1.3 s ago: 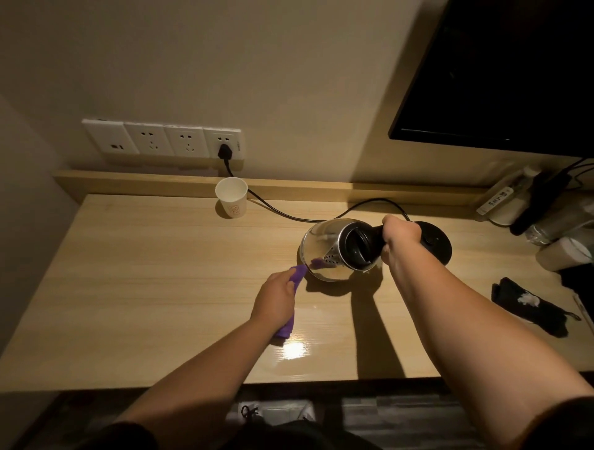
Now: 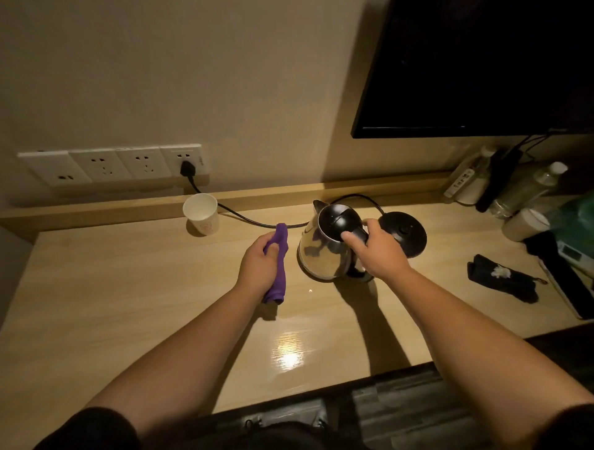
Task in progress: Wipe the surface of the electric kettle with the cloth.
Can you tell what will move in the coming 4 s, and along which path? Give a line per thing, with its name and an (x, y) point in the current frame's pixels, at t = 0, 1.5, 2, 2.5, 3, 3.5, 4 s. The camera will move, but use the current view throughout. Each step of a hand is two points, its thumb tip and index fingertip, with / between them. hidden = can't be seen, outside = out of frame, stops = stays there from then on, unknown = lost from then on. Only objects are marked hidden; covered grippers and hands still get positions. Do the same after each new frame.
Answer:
stainless steel electric kettle: (329, 243) (364, 239) (360, 236) (350, 228) (359, 231) (348, 229) (348, 228)
purple cloth: (278, 265) (350, 215) (346, 215) (364, 229) (345, 223) (341, 250) (358, 264)
left hand: (273, 243)/(272, 231) (346, 213)/(344, 210) (340, 221)/(337, 212) (367, 255)/(369, 228) (344, 237)/(344, 221) (323, 282)/(346, 253) (352, 289)/(362, 261)
right hand: (344, 232)/(360, 223) (400, 231)/(388, 239) (393, 231)/(379, 246) (396, 221)/(378, 240) (394, 220)/(378, 237) (390, 213)/(376, 235) (389, 209)/(376, 233)

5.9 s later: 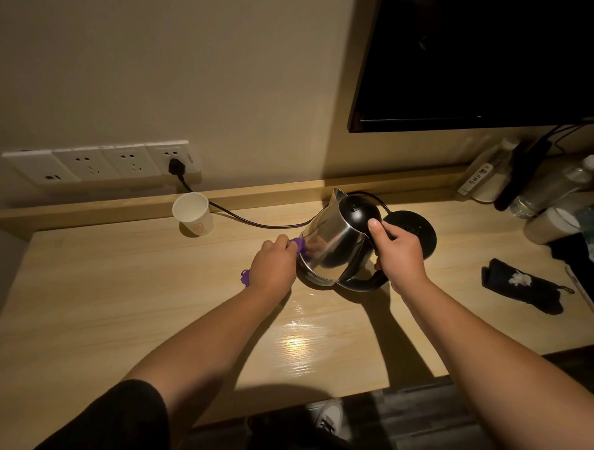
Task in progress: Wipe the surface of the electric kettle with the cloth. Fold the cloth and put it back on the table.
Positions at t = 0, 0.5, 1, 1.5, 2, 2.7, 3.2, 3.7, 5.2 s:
stainless steel electric kettle: (338, 241) (335, 242) (340, 242) (344, 243) (372, 244) stops
purple cloth: (297, 246) (331, 290) (320, 279) (348, 289) (305, 328) (257, 361) (177, 396) (201, 370) (216, 371)
left hand: (289, 264)/(291, 245) (327, 304)/(330, 288) (316, 282)/(315, 274) (344, 287)/(344, 284) (311, 294)/(319, 290) (271, 329)/(275, 332) (151, 388)/(167, 375) (173, 371)/(179, 360) (202, 399)/(187, 415)
right hand: (372, 221)/(372, 222) (362, 222)/(364, 220) (364, 222)/(372, 216) (367, 231)/(381, 219) (398, 241)/(396, 211) (281, 342)/(269, 307) (204, 383)/(207, 365) (233, 364)/(230, 356) (236, 384)/(248, 389)

